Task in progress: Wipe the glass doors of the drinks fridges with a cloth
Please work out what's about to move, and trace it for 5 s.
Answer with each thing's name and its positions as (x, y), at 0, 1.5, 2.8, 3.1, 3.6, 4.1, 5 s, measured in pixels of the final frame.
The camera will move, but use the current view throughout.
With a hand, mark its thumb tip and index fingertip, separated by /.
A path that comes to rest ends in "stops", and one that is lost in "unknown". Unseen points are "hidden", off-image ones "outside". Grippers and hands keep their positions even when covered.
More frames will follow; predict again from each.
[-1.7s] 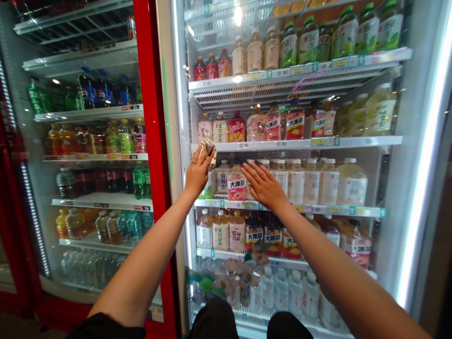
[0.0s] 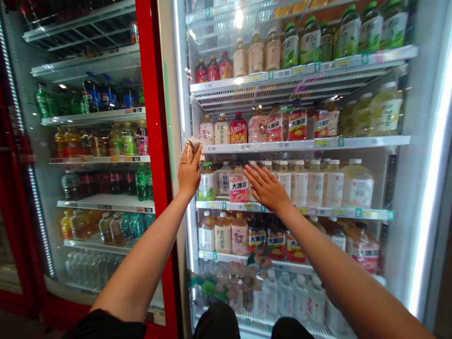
beige cleaning cloth: (194, 150) (177, 141) (180, 149) (180, 154) (186, 155) (191, 159) (209, 157)
left hand: (195, 164)/(202, 144) (182, 153)/(184, 134) (183, 162)/(186, 141) (183, 167)/(189, 149) (187, 168)/(196, 151) (192, 171)/(201, 156) (207, 170)/(218, 154)

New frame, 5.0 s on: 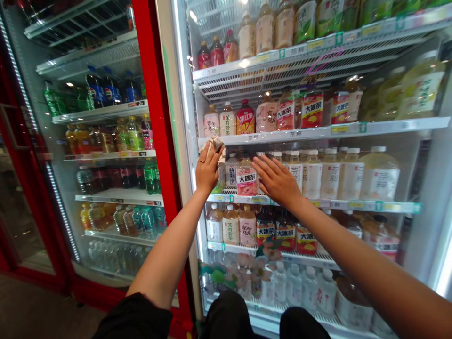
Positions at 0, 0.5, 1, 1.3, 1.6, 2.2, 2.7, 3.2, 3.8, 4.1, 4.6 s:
beige cleaning cloth: (215, 149) (214, 150) (214, 162) (220, 157) (230, 157) (231, 150) (239, 157) (237, 155) (236, 158) (242, 155) (244, 155)
left hand: (214, 162)/(224, 145) (213, 165)/(205, 144) (203, 161)/(203, 144) (205, 161)/(205, 145) (209, 161)/(206, 144) (209, 176)/(205, 159) (217, 185)/(217, 168) stops
right hand: (258, 180)/(252, 161) (218, 161)/(210, 155) (229, 162)/(215, 160) (220, 169)/(217, 151) (235, 167)/(216, 159) (235, 160)/(214, 147) (240, 169)/(224, 154) (238, 166)/(223, 149) (240, 169)/(221, 155) (245, 168)/(229, 152) (245, 169)/(230, 152)

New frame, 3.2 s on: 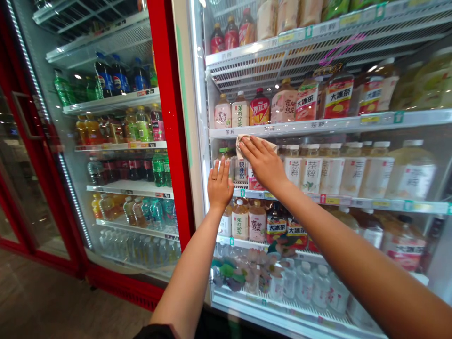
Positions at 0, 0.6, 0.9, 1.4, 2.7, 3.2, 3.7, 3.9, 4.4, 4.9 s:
beige cleaning cloth: (253, 147) (252, 151) (258, 147) (260, 148) (270, 147) (276, 149) (280, 151) (282, 146) stops
right hand: (253, 159)/(239, 140) (255, 163)/(236, 147) (261, 162)/(245, 144) (260, 162)/(245, 144) (276, 161)/(260, 143) (282, 163)/(262, 147) (291, 165)/(267, 148) (292, 159)/(273, 139) stops

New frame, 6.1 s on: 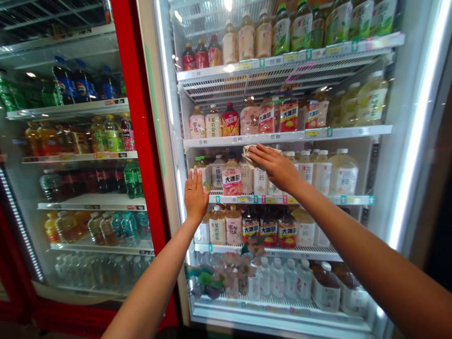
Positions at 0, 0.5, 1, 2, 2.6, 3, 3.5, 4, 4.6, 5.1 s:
beige cleaning cloth: (254, 155) (260, 154) (259, 153) (270, 157) stops
left hand: (201, 188)/(200, 170) (258, 204)/(270, 189) (257, 204)/(267, 188) (250, 196)/(257, 180) stops
right hand: (268, 166)/(243, 153) (273, 164)/(248, 149) (273, 166)/(248, 150) (280, 167)/(258, 153) (282, 166)/(259, 148) (278, 165)/(253, 151) (280, 165)/(260, 147) (282, 167)/(264, 147) (281, 166)/(262, 149) (281, 166)/(260, 149)

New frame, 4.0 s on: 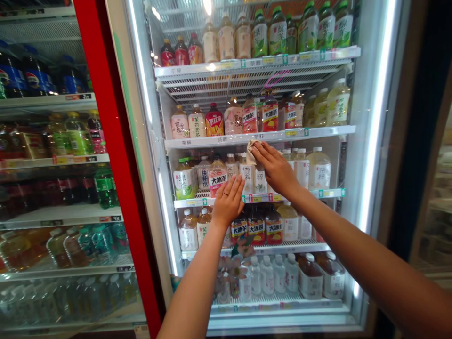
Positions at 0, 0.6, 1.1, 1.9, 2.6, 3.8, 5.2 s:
beige cleaning cloth: (255, 152) (253, 153) (253, 154) (255, 157) (259, 152) (269, 155) (268, 155)
left hand: (239, 197)/(244, 180) (238, 197)/(244, 180) (238, 197)/(244, 180) (239, 197)/(244, 180) (238, 197)/(244, 180) (238, 197)/(245, 180) (249, 202)/(258, 184)
right hand: (267, 165)/(250, 146) (266, 165)/(247, 148) (267, 165)/(246, 148) (268, 168)/(249, 149) (272, 167)/(254, 146) (279, 167)/(265, 149) (277, 169)/(264, 148)

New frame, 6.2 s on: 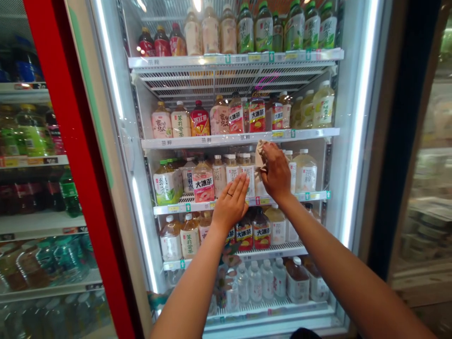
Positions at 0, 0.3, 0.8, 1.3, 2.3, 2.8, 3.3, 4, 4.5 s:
beige cleaning cloth: (261, 155) (261, 158) (266, 156) (271, 157) (270, 155) (279, 153) (280, 157) (284, 155) (288, 155)
left hand: (243, 199)/(248, 179) (242, 199)/(248, 179) (242, 199)/(248, 180) (243, 199)/(248, 180) (242, 199)/(248, 180) (242, 199)/(249, 180) (242, 199)/(249, 180) (265, 194)/(278, 173) (268, 195)/(278, 174)
right hand: (263, 167)/(262, 142) (266, 167)/(257, 148) (271, 166)/(266, 143) (273, 166)/(271, 141) (273, 166)/(274, 140) (279, 164)/(285, 138) (284, 168)/(281, 144) (290, 165)/(279, 146) (293, 165)/(288, 141)

